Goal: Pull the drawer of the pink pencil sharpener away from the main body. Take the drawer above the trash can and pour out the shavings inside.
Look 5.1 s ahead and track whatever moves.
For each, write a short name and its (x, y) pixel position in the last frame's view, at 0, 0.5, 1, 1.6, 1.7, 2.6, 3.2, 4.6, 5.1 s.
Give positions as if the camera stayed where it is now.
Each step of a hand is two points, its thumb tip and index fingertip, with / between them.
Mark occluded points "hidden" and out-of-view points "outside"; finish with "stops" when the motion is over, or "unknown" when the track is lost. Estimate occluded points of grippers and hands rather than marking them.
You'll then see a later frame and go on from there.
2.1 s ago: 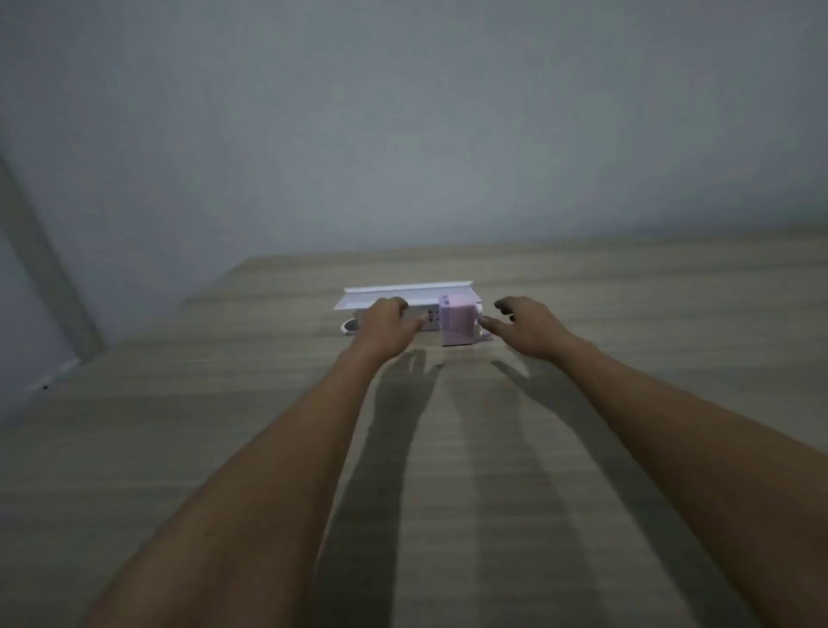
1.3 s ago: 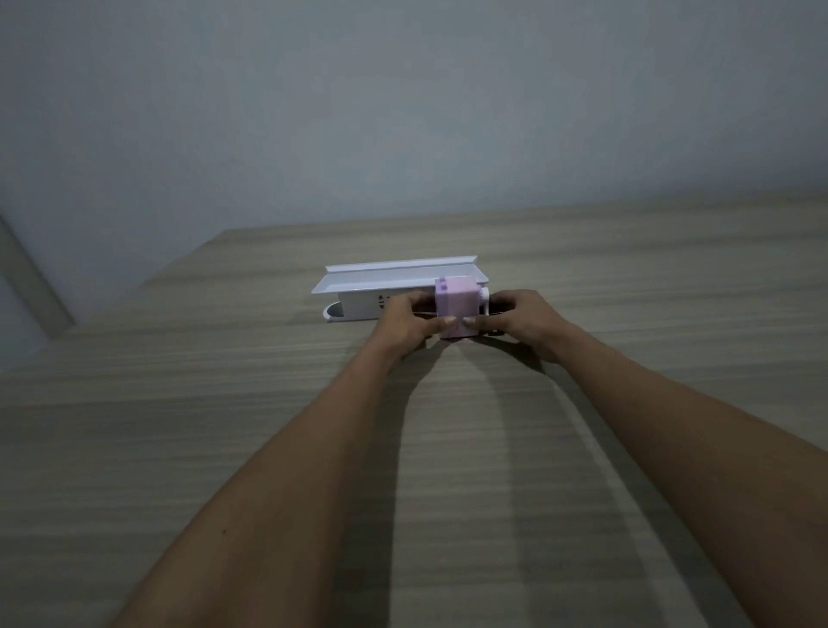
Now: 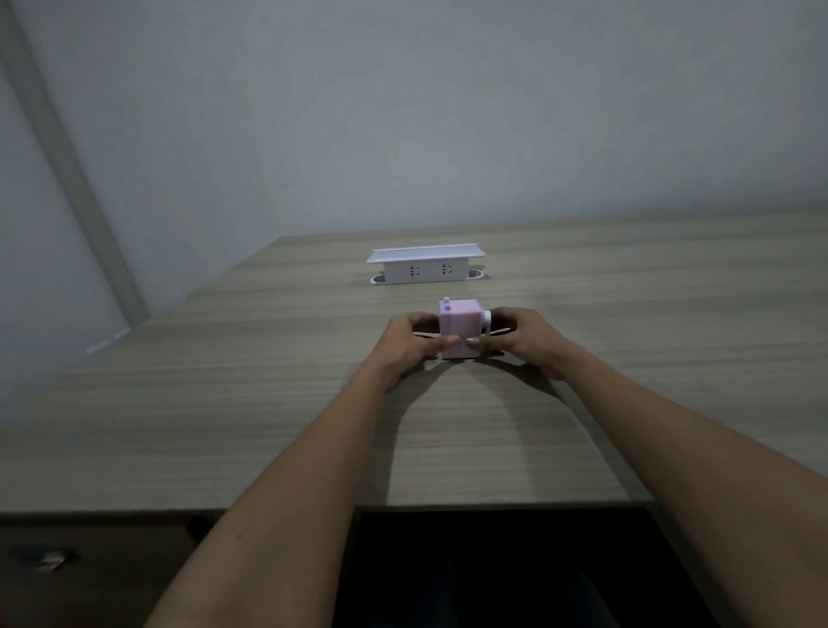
translucent pink shavings drawer: (455, 347) (452, 347) (404, 338) (482, 262) (515, 255) outside outside outside outside
left hand: (455, 343)/(444, 321) (445, 356)/(432, 325) (393, 349)/(380, 320) (470, 276)/(455, 246) (501, 270)/(484, 238) outside outside outside outside
right hand: (475, 347)/(473, 326) (474, 346)/(471, 326) (472, 344)/(472, 322) (502, 268)/(504, 245) (530, 265)/(529, 243) outside outside outside unknown

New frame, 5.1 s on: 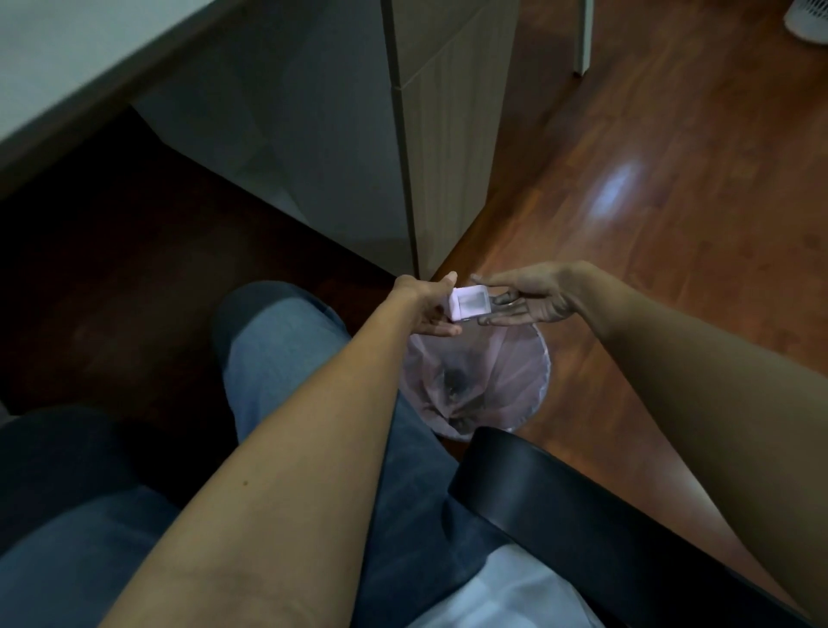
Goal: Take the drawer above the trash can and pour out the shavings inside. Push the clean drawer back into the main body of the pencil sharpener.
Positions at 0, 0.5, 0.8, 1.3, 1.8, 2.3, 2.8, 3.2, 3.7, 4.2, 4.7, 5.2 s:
translucent pink shavings drawer: (470, 303) (464, 288) (467, 248) (477, 68) outside outside hidden outside outside outside outside outside
left hand: (460, 277)/(440, 302) (454, 293)/(442, 280) (460, 272)/(443, 237) (462, 111)/(436, 51) outside outside unknown

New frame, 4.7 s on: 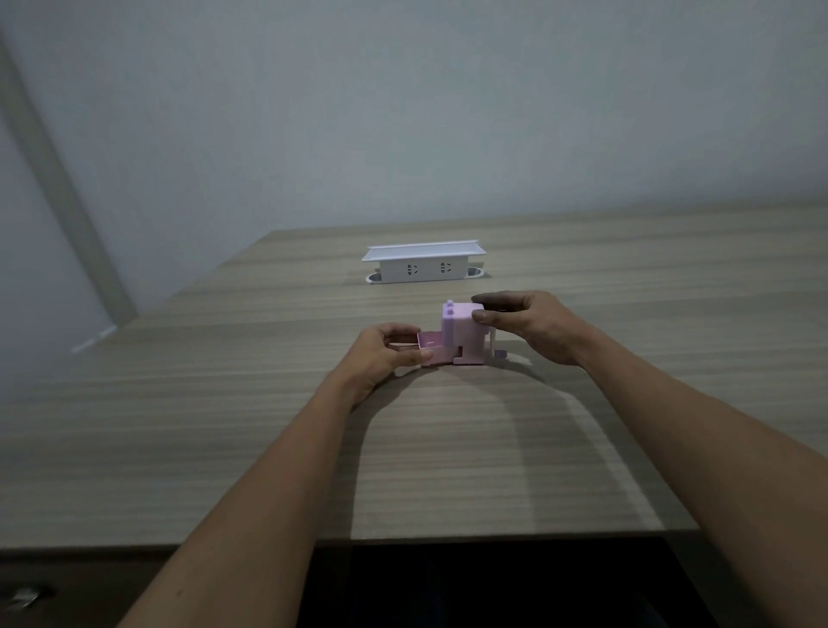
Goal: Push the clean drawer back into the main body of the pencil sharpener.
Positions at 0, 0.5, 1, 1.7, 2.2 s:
pink pencil sharpener body: (466, 331) (462, 332) (469, 292) (466, 268) (463, 268)
translucent pink shavings drawer: (436, 348) (454, 354) (464, 311) (461, 284) (459, 282)
left hand: (430, 359)/(421, 335) (456, 346)/(447, 320) (461, 302)/(455, 286) (459, 280)/(453, 271) (452, 278)/(440, 270)
right hand: (479, 317)/(474, 302) (480, 334)/(474, 312) (486, 305)/(483, 287) (478, 276)/(475, 266) (477, 275)/(486, 267)

